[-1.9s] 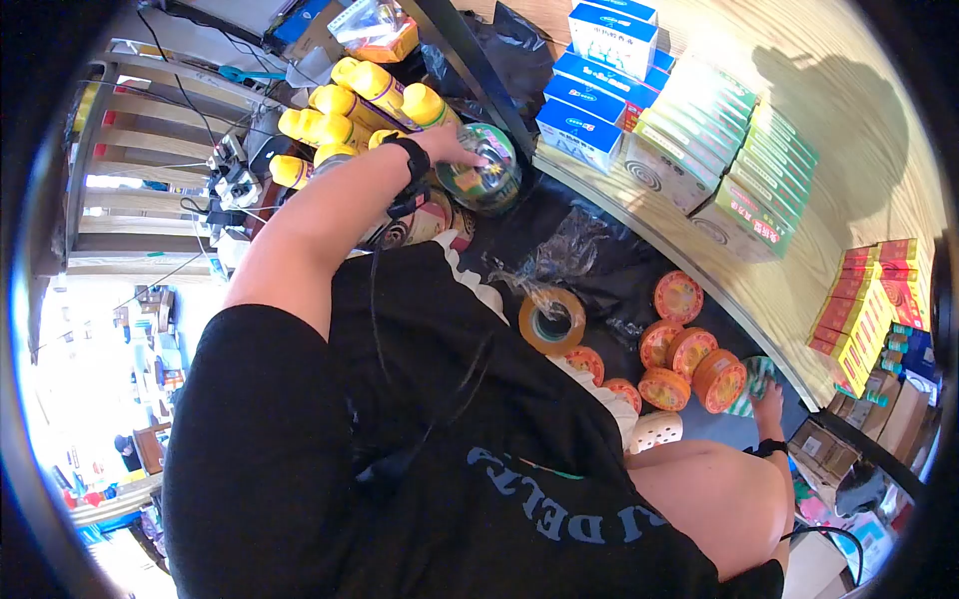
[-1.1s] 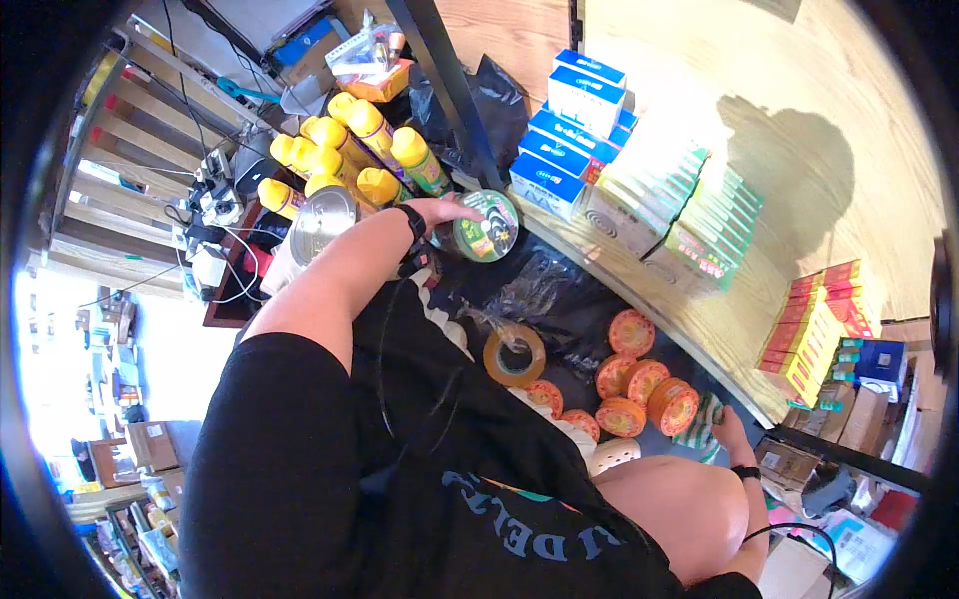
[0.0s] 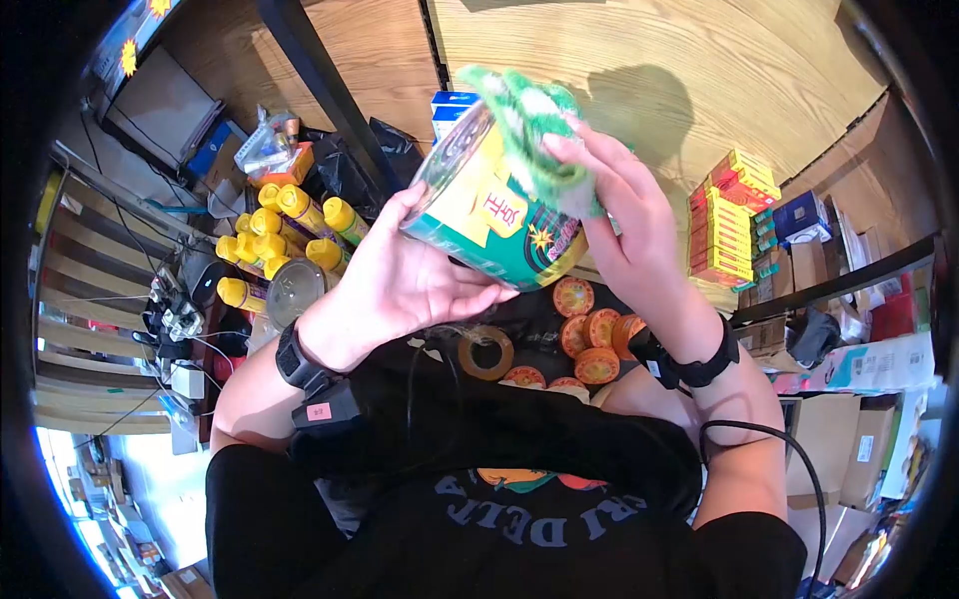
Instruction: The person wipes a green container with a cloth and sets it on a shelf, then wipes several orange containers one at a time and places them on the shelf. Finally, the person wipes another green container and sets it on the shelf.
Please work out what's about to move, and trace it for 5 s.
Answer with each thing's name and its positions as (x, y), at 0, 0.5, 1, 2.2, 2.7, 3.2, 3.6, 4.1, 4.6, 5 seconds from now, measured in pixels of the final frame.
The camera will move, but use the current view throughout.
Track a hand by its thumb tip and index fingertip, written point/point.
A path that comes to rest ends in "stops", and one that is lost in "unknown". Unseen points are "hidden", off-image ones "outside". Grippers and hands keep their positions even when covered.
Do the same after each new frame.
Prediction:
green mosquito coil tub: (491, 202) (479, 158) (525, 234) (488, 164) (457, 167) (510, 240) (515, 232) (505, 285) (534, 187) (538, 183)
green and white striped cloth: (532, 132) (588, 151) (565, 177) (583, 178) (592, 196) (532, 189) (555, 180) (533, 248) (551, 270) (551, 269)
left hand: (422, 181)/(504, 222) (409, 155)/(494, 195) (500, 217)/(496, 184) (434, 162)/(470, 164) (416, 167)/(447, 184) (499, 221)/(478, 189) (482, 272)/(515, 186) (489, 311)/(514, 228) (465, 183)/(494, 190) (480, 187)/(480, 173)
right hand: (593, 203)/(555, 145) (641, 176)/(613, 141) (602, 211)/(566, 163) (594, 199)/(577, 166) (633, 164)/(618, 149) (574, 223)/(532, 193) (581, 209)/(558, 167) (534, 324)/(523, 215) (591, 173)/(548, 184) (606, 171)/(556, 176)

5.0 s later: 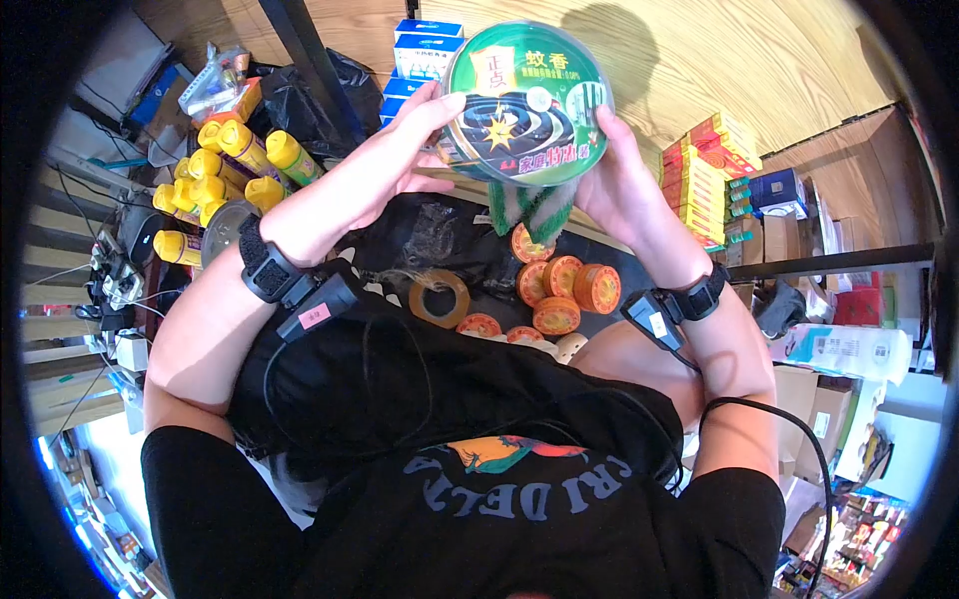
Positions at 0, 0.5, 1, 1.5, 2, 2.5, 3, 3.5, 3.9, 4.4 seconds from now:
green mosquito coil tub: (524, 105) (528, 152) (535, 263) (528, 230) (498, 145) (510, 154) (681, 103) (643, 185) (626, 171) (620, 179)
green and white striped cloth: (530, 207) (573, 242) (522, 159) (537, 148) (605, 241) (578, 252) (651, 185) (642, 240) (604, 230) (583, 257)
left hand: (457, 98)/(451, 92) (445, 97)/(484, 131) (516, 232)/(518, 184) (509, 194)/(513, 192) (448, 102)/(456, 126) (471, 113)/(483, 120) (452, 129)/(456, 121) (443, 155)/(452, 152) (427, 152)/(435, 146) (359, 179)/(368, 166)
right hand: (611, 100)/(543, 102) (608, 109)/(554, 118) (544, 153)/(519, 146) (569, 156)/(534, 129) (566, 184)/(547, 183) (567, 149)/(533, 151) (710, 124)/(672, 114) (666, 177)/(643, 186) (641, 181)/(620, 181) (532, 231)/(541, 247)

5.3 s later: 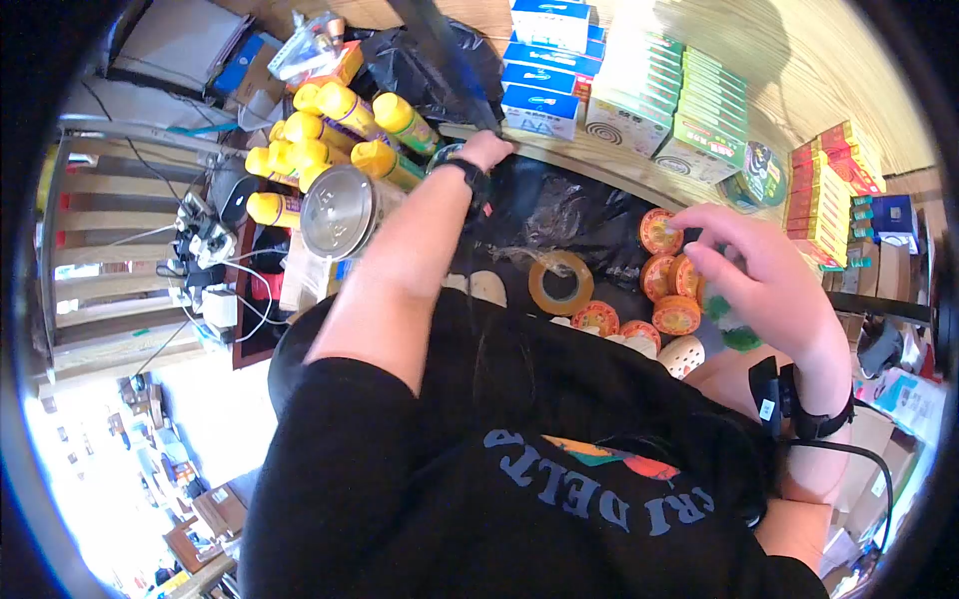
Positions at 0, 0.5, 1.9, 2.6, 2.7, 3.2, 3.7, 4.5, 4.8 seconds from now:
green mosquito coil tub: (447, 159) (464, 168) (495, 173) (501, 179) (509, 191) (685, 100) (659, 47) (770, 199) (791, 216)
green and white striped cloth: (730, 317) (743, 290) (738, 291) (739, 305) (745, 305) (701, 331) (663, 372) (814, 229) (804, 165)
left hand: (513, 146)/(500, 157) (462, 179)/(443, 197) (505, 193)/(465, 174) (507, 193)/(479, 167) (515, 199)/(492, 168) (646, 70)/(619, 70) (609, 41)/(616, 60) (749, 176)/(735, 152) (763, 176)/(737, 145)
right hand: (697, 253)/(687, 229) (715, 239)/(706, 221) (704, 234)/(698, 227) (711, 245)/(704, 232) (714, 247)/(709, 236) (658, 269)/(659, 232) (619, 304)/(635, 293) (763, 234)/(784, 173) (792, 185)/(809, 132)

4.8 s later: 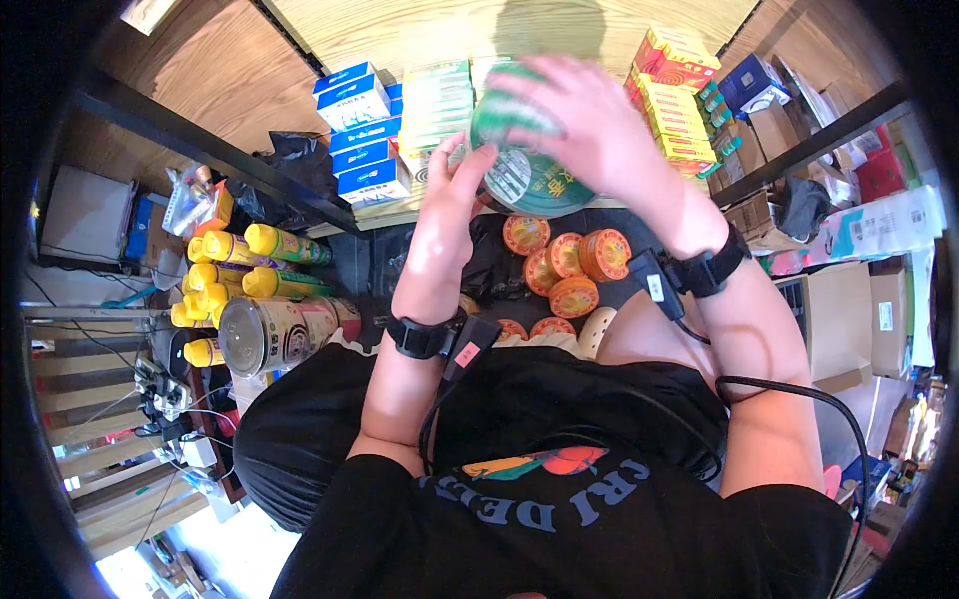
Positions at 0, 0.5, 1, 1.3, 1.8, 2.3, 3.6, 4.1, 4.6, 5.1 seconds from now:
green mosquito coil tub: (532, 157) (520, 135) (459, 116) (438, 111) (474, 155) (482, 186) (446, 131) (530, 202) (447, 113) (458, 137)
green and white striped cloth: (512, 108) (578, 80) (500, 214) (578, 77) (575, 130) (557, 110) (556, 116) (480, 134) (598, 213) (540, 244)
left hand: (483, 146)/(471, 133) (449, 127)/(519, 114) (414, 153)/(466, 135) (377, 137)/(435, 109) (391, 149)/(429, 126) (390, 190)/(454, 140) (402, 138)/(433, 106) (506, 178)/(486, 137) (390, 131)/(430, 122) (448, 163)/(468, 152)
right hand: (512, 133)/(500, 78) (578, 52)/(546, 43) (489, 191)/(476, 171) (635, 46)/(588, 50) (580, 76)/(542, 88) (548, 97)/(519, 112) (570, 74)/(532, 82) (505, 154)/(489, 137) (574, 168)/(555, 164) (513, 152)/(515, 157)

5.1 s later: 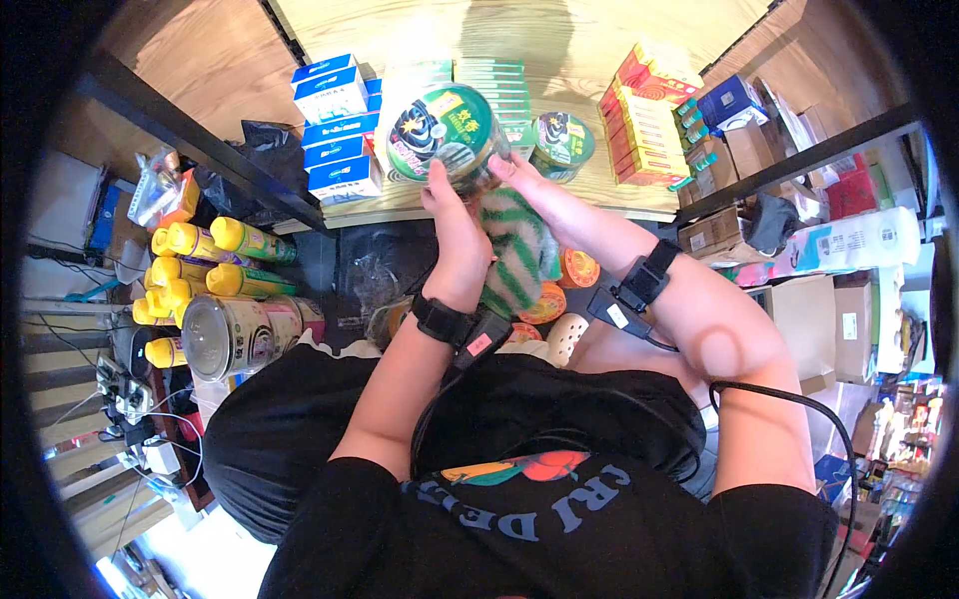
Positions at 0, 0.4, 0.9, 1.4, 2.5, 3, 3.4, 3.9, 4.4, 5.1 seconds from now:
green mosquito coil tub: (445, 138) (501, 116) (593, 93) (565, 115) (561, 85) stops
green and white striped cloth: (518, 252) (532, 236) (647, 165) (612, 161) (559, 150) (630, 269) (601, 291) (582, 281) (591, 242) (596, 212)
stack of round orange containers: (578, 267) (578, 267) (578, 267) (578, 267) (578, 267) (578, 267) (570, 262) (549, 254) (545, 193) (565, 165)
left hand: (432, 165)/(450, 154) (526, 160)/(444, 146) (537, 209)/(530, 188) (520, 214)/(519, 205) (494, 206)/(495, 199) (491, 241)/(487, 237) (511, 263)/(507, 258) (553, 267)/(521, 239) (534, 190)/(518, 176) (521, 239)/(507, 221)
right hand: (500, 157)/(496, 162) (534, 126)/(506, 129) (631, 90)/(616, 95) (605, 96)/(592, 108) (560, 113)/(554, 116) (593, 252)/(592, 240) (590, 255)/(582, 262) (566, 248)/(558, 241) (585, 193)/(563, 196) (585, 164)/(575, 182)

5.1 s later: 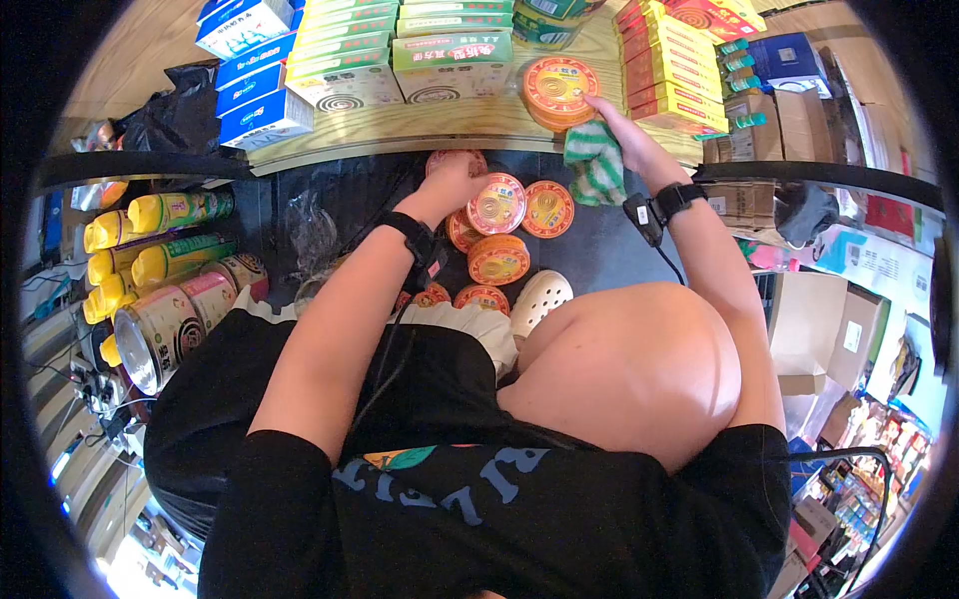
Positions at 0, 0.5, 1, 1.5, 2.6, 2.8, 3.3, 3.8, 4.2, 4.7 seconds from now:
green and white striped cloth: (596, 162) (611, 171) hidden outside hidden hidden (216, 156) hidden (51, 223) hidden
round orange container: (496, 204) (492, 170) (297, 114) hidden outside (161, 8) hidden (311, 49) hidden (311, 118)
left hand: (490, 183)/(475, 157) (487, 168)/(473, 143) (137, 76)/(245, 41) unknown
right hand: (588, 95)/(571, 117) (602, 127)/(599, 135) unknown

